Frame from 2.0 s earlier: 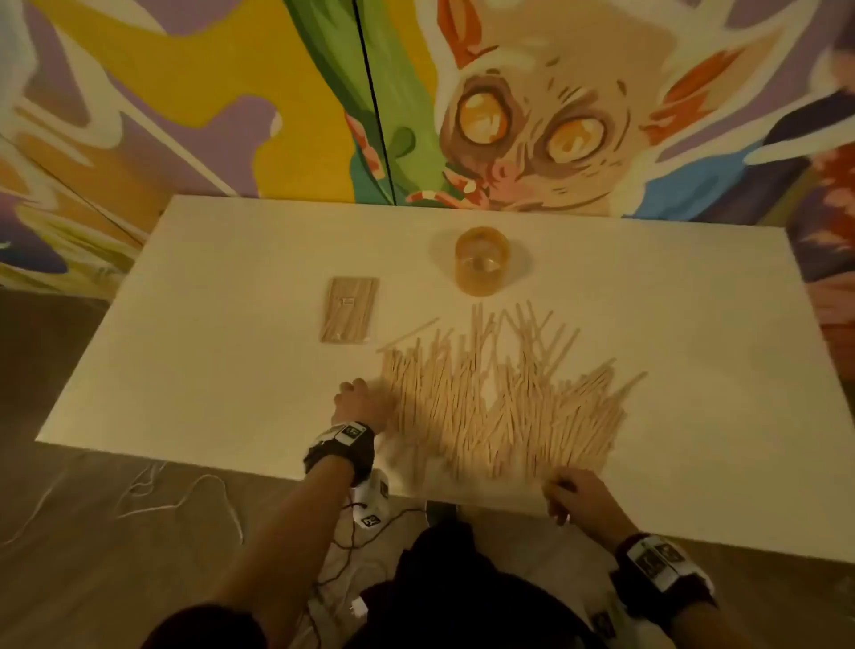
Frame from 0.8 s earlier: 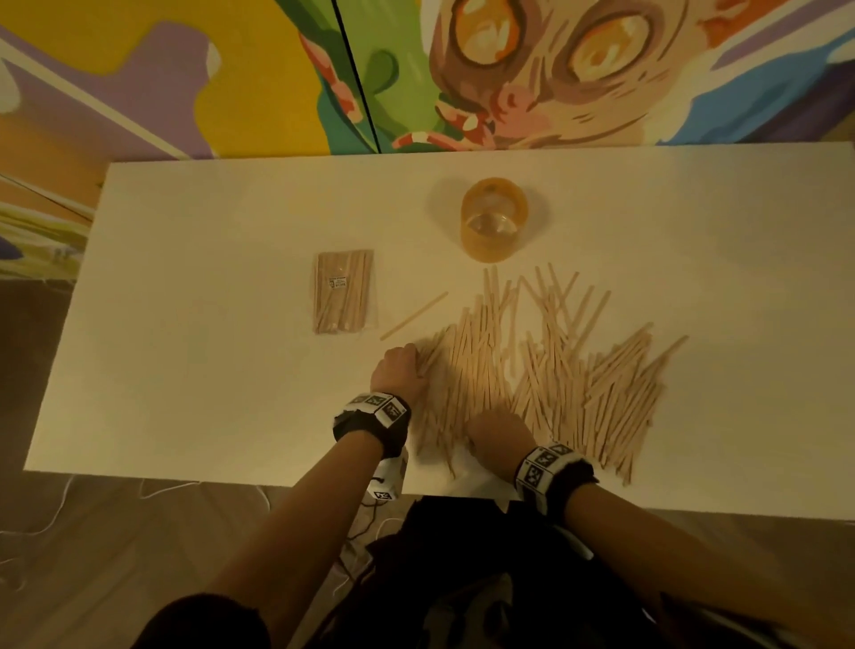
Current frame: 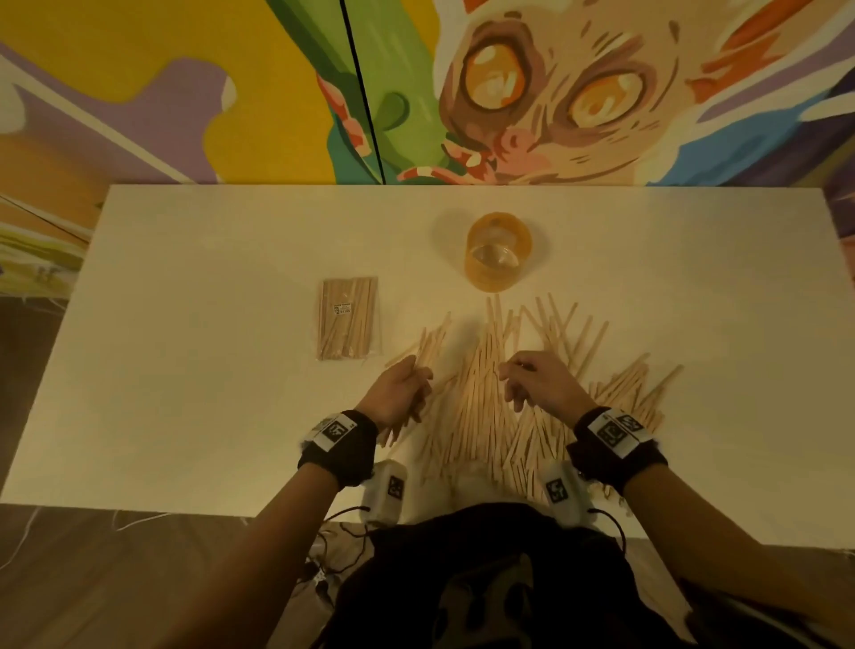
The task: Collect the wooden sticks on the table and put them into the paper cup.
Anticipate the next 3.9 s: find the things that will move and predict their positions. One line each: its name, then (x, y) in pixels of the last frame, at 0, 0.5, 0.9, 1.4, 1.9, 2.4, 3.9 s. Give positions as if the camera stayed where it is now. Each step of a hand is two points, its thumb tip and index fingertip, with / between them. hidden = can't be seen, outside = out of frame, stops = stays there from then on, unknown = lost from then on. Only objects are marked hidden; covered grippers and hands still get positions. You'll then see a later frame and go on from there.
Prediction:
bundle of wooden sticks: (418, 375) (463, 378) (474, 393) (481, 392) (469, 384) (481, 376) (507, 230)
left hand: (426, 371)/(428, 381) (469, 396)/(461, 405) (478, 403)/(473, 401) (490, 413)/(486, 368) (456, 356)/(463, 377) (464, 349)/(471, 369) (431, 288)/(429, 282)
right hand: (504, 367)/(506, 384) (511, 326)/(498, 353) (483, 360)/(471, 390) (487, 386)/(483, 384) (490, 365)/(482, 375) (508, 343)/(499, 365) (494, 201)/(507, 211)

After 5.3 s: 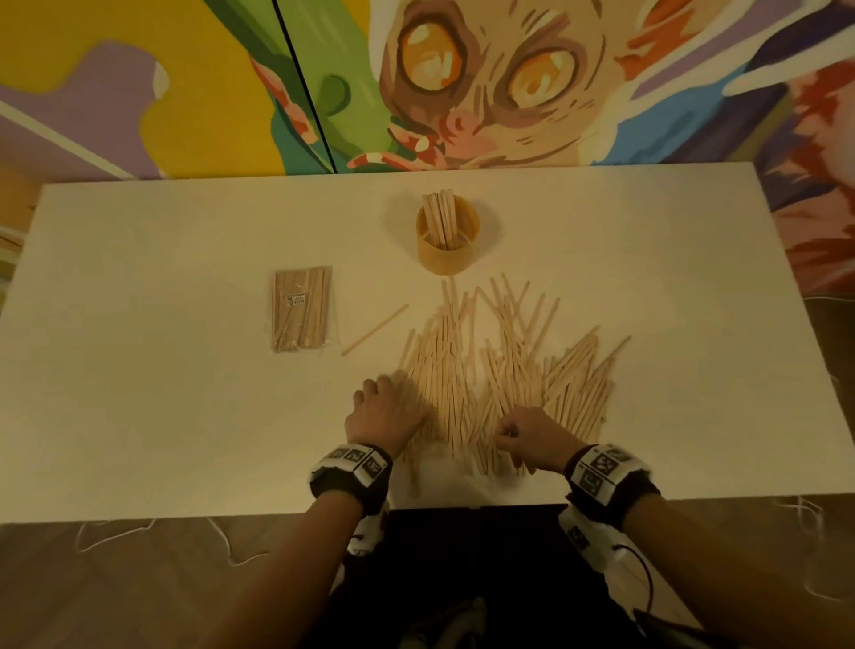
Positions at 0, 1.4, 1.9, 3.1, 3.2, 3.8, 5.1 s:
bundle of wooden sticks: hidden (390, 354) (441, 333) (336, 273) (340, 275) (393, 285) (441, 349)
left hand: (431, 406)/(391, 387) (400, 351)/(400, 358) (449, 344)/(441, 355) (317, 241)/(343, 263) (323, 245)/(350, 266) (386, 253)/(404, 276) (455, 357)/(443, 300)
right hand: (498, 438)/(508, 455) (485, 374)/(484, 387) (455, 292)/(448, 316) (417, 334)/(404, 360) (417, 329)/(406, 350) (444, 295)/(427, 321) (437, 338)/(437, 341)

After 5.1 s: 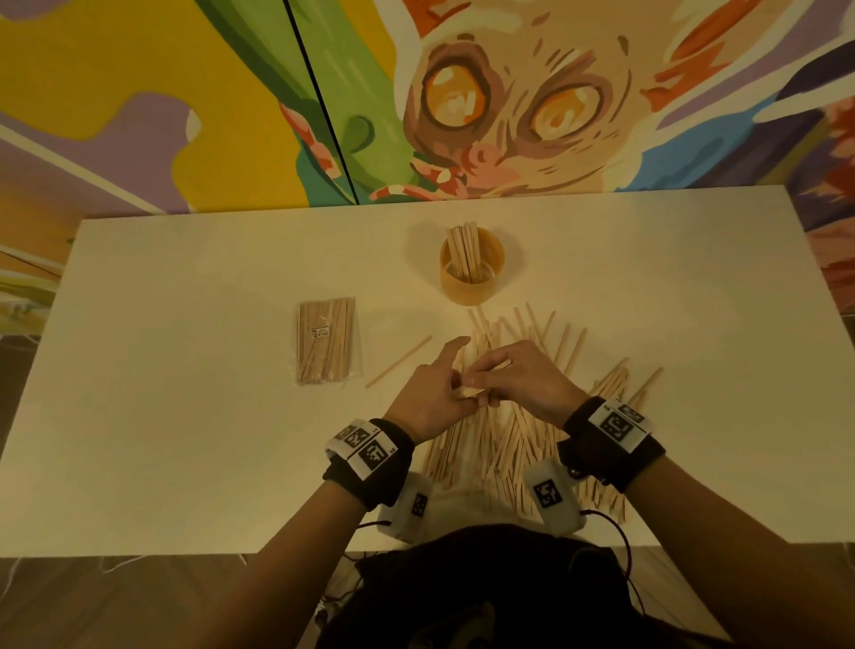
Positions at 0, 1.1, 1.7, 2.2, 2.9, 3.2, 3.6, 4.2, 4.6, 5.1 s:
bundle of wooden sticks: (469, 389) (475, 321) (505, 234) (479, 250) hidden hidden hidden hidden hidden hidden
bundle of wooden sticks: hidden hidden hidden hidden hidden (459, 395) (454, 393) (432, 387) (482, 382) (483, 377)
left hand: (483, 398)/(470, 338) (456, 312)/(461, 318) (434, 289)/(450, 297) (430, 338)/(443, 349) (472, 430)/(437, 394) (455, 402)/(449, 385) (437, 400)/(448, 381) (443, 383)/(443, 383) (487, 387)/(480, 404) (501, 380)/(504, 374)
right hand: (466, 380)/(465, 382) (495, 281)/(494, 316) (512, 194)/(529, 218) (471, 238)/(487, 229) (543, 419)/(549, 437) (551, 448)/(560, 466) (545, 449)/(551, 465) (528, 403)/(530, 422) (522, 328)/(503, 357) (480, 334)/(475, 364)

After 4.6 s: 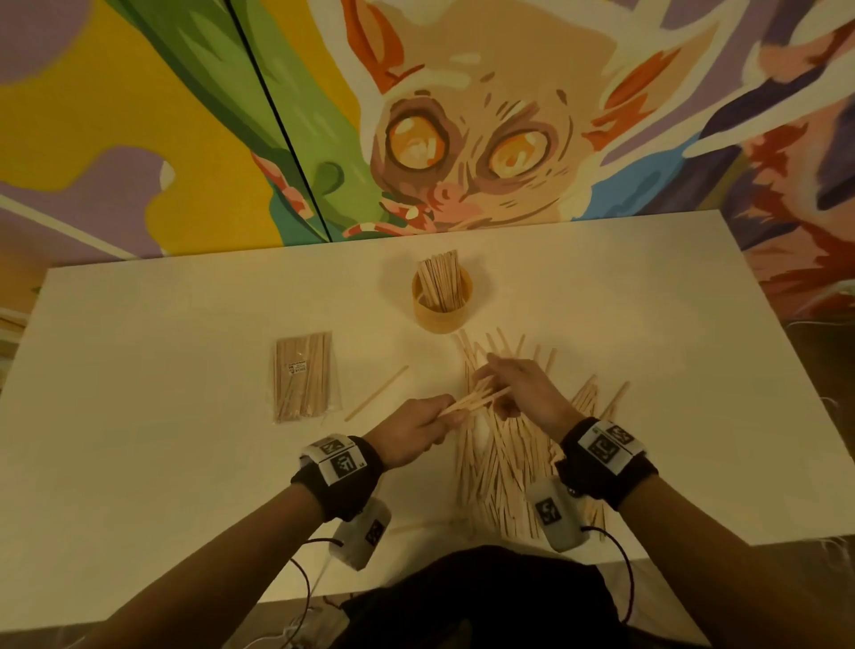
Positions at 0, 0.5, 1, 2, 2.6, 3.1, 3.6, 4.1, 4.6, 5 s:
bundle of wooden sticks: (457, 407) (457, 403) (415, 403) (417, 406) (399, 389) (407, 398) (421, 395) (442, 402) (432, 398) (434, 385)
left hand: (462, 412)/(456, 429) (475, 404)/(478, 398) (383, 321)/(404, 371) (390, 328)/(403, 382) (363, 357)/(369, 375) (342, 364)/(370, 390) (374, 359)/(407, 381) (430, 384)/(429, 405) (402, 377)/(415, 391) (412, 366)/(420, 379)
right hand: (491, 353)/(476, 381) (451, 361)/(449, 390) (433, 413)/(424, 467) (430, 417)/(418, 446) (424, 393)/(423, 414) (416, 418)/(422, 426) (439, 377)/(431, 408) (454, 365)/(456, 395) (439, 371)/(451, 393) (445, 357)/(449, 380)

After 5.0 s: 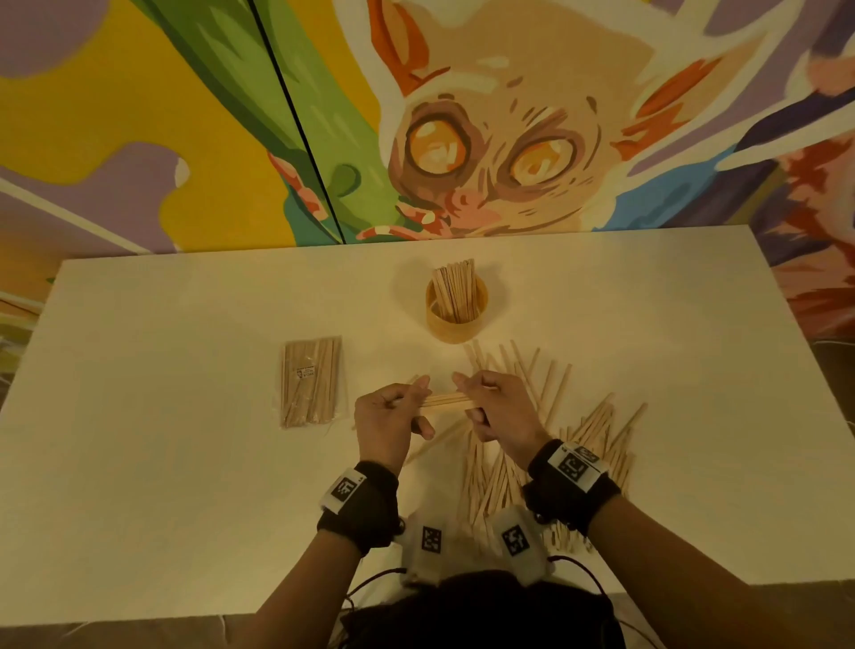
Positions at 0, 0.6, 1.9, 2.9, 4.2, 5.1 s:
bundle of wooden sticks: (446, 401) (480, 275) hidden hidden hidden hidden
bundle of wooden sticks: hidden hidden hidden (491, 470) (527, 455) (521, 453)
left hand: (424, 381)/(431, 394) (385, 433)/(371, 409) (474, 485)/(454, 480) (493, 467)/(485, 467) (539, 462)/(519, 450) (519, 446)/(502, 439)
right hand: (458, 373)/(462, 397) (485, 249)/(499, 263) (606, 538)/(606, 551) (624, 505)/(629, 525) (529, 425)/(529, 450) (528, 442)/(522, 454)

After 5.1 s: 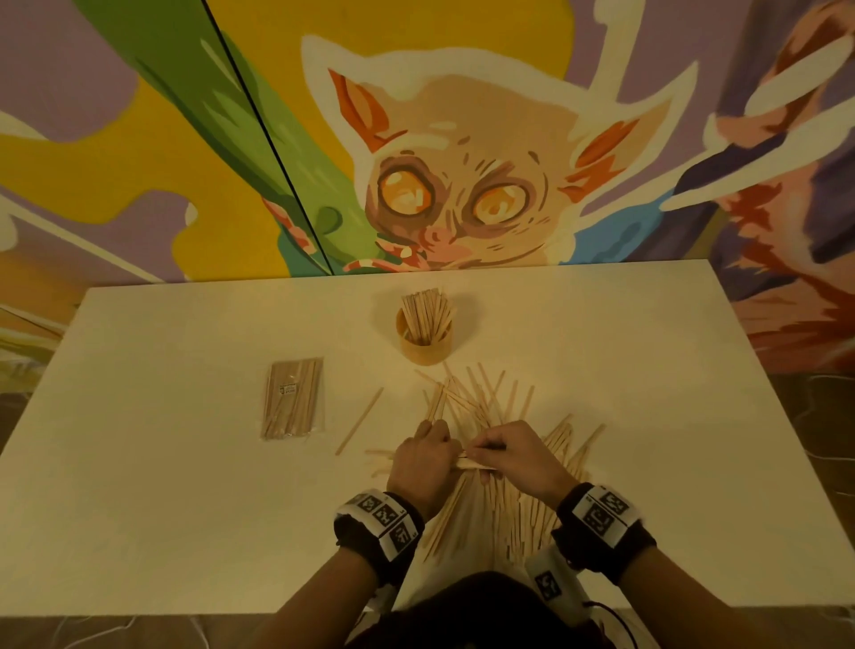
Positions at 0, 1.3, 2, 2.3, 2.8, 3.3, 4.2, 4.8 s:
bundle of wooden sticks: (466, 462) (463, 451) (461, 431) (465, 426) (458, 411) (440, 355) (414, 314) hidden
left hand: (466, 456)/(454, 450) (438, 435)/(431, 457) (439, 413)/(441, 430) (439, 411)/(445, 423) (431, 398)/(444, 409) (406, 360)/(422, 366) (380, 410)/(389, 412) (359, 429)/(357, 417)
right hand: (470, 451)/(464, 461) (493, 440)/(486, 444) (473, 402)/(469, 425) (481, 393)/(475, 417) (475, 379)/(473, 403) (448, 324)/(459, 341) (388, 299)/(397, 283) (588, 482)/(592, 496)

